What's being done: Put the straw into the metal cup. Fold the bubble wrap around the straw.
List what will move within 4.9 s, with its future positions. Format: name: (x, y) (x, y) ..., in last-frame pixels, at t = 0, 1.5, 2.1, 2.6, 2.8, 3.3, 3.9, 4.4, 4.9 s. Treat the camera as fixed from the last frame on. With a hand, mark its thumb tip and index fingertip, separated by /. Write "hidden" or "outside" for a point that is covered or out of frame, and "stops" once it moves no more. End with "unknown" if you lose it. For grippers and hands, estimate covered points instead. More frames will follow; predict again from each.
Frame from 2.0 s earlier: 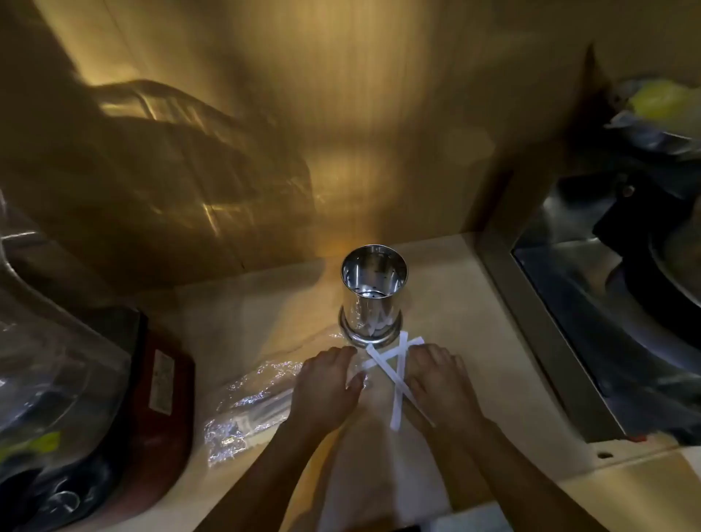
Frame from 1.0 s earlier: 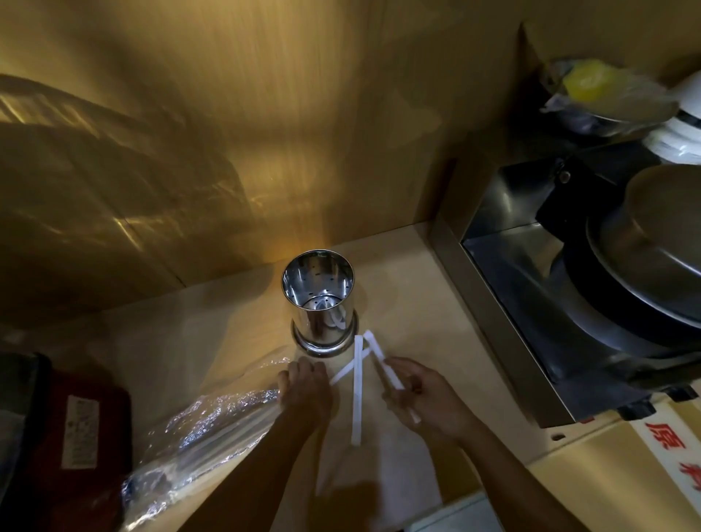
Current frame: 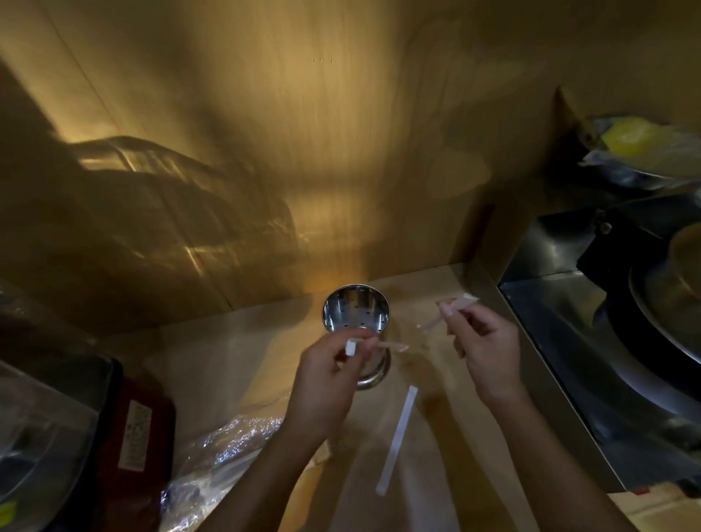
white paper-wrapped straw: (398, 440) (400, 440) (355, 390) (363, 302) (355, 328) hidden hidden hidden hidden
clear plastic bag: (225, 463) (225, 463) (225, 463) (225, 463) (225, 463) (238, 455) (243, 455) (260, 449) (256, 447)
bundle of white wrapped straws: (225, 480) (225, 480) (225, 480) (225, 480) (225, 480) (245, 476) (249, 481) (277, 484) (269, 497)
left hand: (373, 338)/(384, 338) (329, 430)/(309, 408) (330, 434)/(305, 403) (328, 434)/(304, 401) (329, 435)/(305, 402) (290, 434)/(288, 424) (245, 483)/(256, 442) (302, 514)/(280, 487) (245, 497)/(270, 456)
right hand: (441, 308)/(437, 316) (414, 482)/(393, 457) (372, 406)/(369, 400) (372, 302)/(377, 305) (373, 322)/(371, 318) (309, 370)/(302, 362) (311, 467)/(302, 427) (323, 497)/(342, 466) (348, 495)/(330, 468)

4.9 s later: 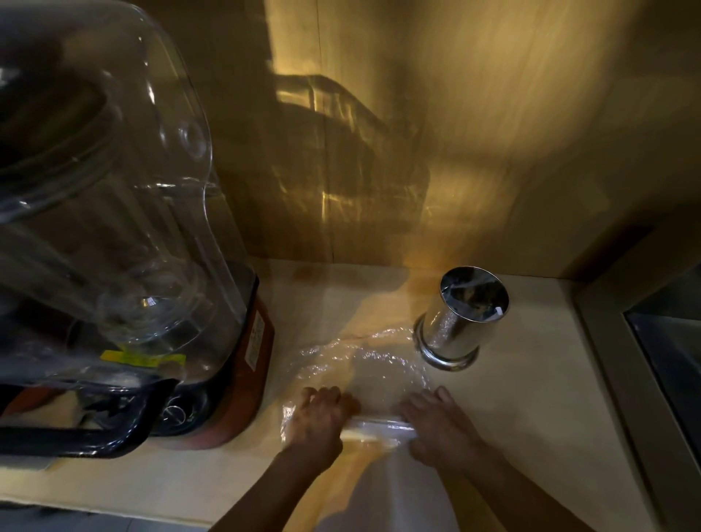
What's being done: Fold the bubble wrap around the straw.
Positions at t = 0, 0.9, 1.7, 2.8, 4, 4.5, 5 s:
clear plastic bag: (359, 384) (362, 394) (355, 389) (347, 305) (403, 320) (411, 324) (418, 312)
bundle of white wrapped straws: (367, 429) (357, 449) (359, 471) (347, 377) (494, 364) (484, 356) (445, 360)
left hand: (328, 424)/(353, 398) (320, 452)/(337, 424) (333, 482)/(336, 453) (396, 254)/(389, 253) (345, 269)/(347, 273) (345, 288)/(349, 289) (367, 261)/(369, 265)
right hand: (418, 458)/(405, 428) (400, 463)/(393, 434) (412, 425)/(412, 422) (425, 373)/(423, 372) (541, 328)/(539, 325) (536, 320)/(532, 318) (568, 332)/(566, 327)

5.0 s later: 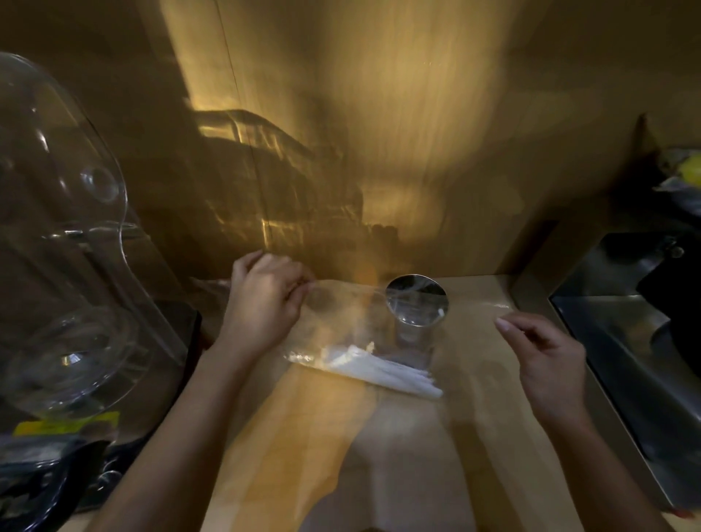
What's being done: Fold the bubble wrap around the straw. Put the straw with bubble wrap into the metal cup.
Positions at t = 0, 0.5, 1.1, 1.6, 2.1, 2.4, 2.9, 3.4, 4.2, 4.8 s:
clear plastic bag: (361, 327) (370, 341) (440, 320) (466, 265) (574, 197) (639, 201) (575, 183) (497, 194) (435, 168) (410, 161)
bundle of white wrapped straws: (382, 371) (377, 384) (425, 370) (419, 326) (533, 297) (581, 301) (540, 295) (424, 303) (418, 303) (424, 305)
left hand: (308, 284)/(310, 287) (386, 332)/(389, 292) (442, 276)/(434, 275) (478, 206)/(472, 207) (541, 119)/(522, 124) (586, 101)/(577, 107) (500, 130)/(493, 130) (410, 153)/(409, 156) (334, 177)/(329, 180) (303, 193)/(302, 192)
right hand: (497, 325)/(494, 320) (498, 339)/(494, 334) (497, 351)/(503, 337) (518, 355)/(520, 354) outside outside outside (653, 244)/(665, 225) (513, 231)/(511, 229) (524, 176)/(530, 168)

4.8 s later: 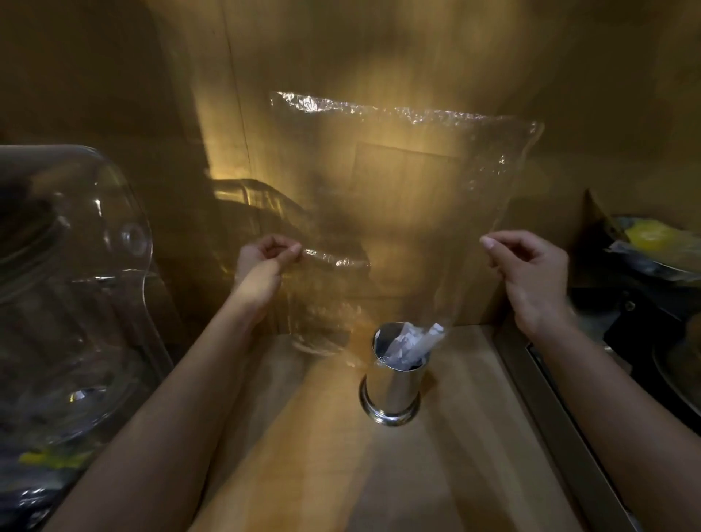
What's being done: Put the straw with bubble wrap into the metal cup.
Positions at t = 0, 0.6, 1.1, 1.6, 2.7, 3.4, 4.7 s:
clear plastic bag: (389, 225) (408, 221) (409, 196) (409, 224) (391, 260) (275, 299) (312, 333)
bundle of white wrapped straws: (405, 349) (409, 348) (413, 352) (420, 350) (426, 351) stops
left hand: (300, 248)/(299, 248) (324, 244)/(319, 232) (303, 225)/(302, 223) (311, 249)/(311, 246) (289, 187)/(282, 187) (246, 228)/(244, 219) (237, 238)/(244, 227)
right hand: (482, 239)/(484, 234) (472, 266)/(472, 259) (468, 260)/(474, 251) (460, 293)/(460, 287) (456, 316)/(457, 307) (429, 347)/(433, 353) (418, 283)/(414, 277)

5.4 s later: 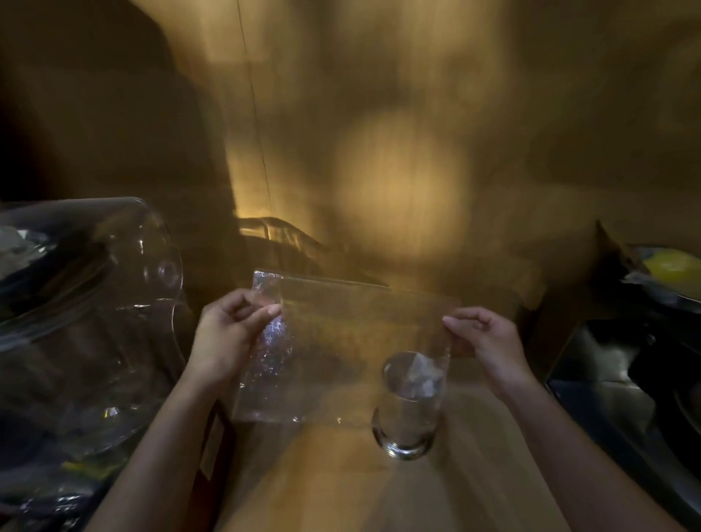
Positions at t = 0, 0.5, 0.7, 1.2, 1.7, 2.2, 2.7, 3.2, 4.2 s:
clear plastic bag: (348, 351) (350, 344) (371, 335) (380, 329) (379, 343) (381, 349) (377, 389) (376, 387) (331, 460)
left hand: (281, 308)/(273, 312) (365, 306)/(363, 301) (281, 249)/(292, 249) (337, 333)/(337, 334) (343, 339)/(339, 332) (326, 330)/(327, 333) (291, 360)/(318, 361) (368, 388)/(369, 379) (301, 454)/(297, 438)
right hand: (441, 321)/(445, 314) (392, 337)/(390, 319) (417, 328)/(420, 318) (436, 324)/(434, 310) (435, 338)/(433, 337) (434, 338)/(430, 330) (428, 347)/(421, 337) (363, 347)/(334, 302) (355, 452)/(353, 435)

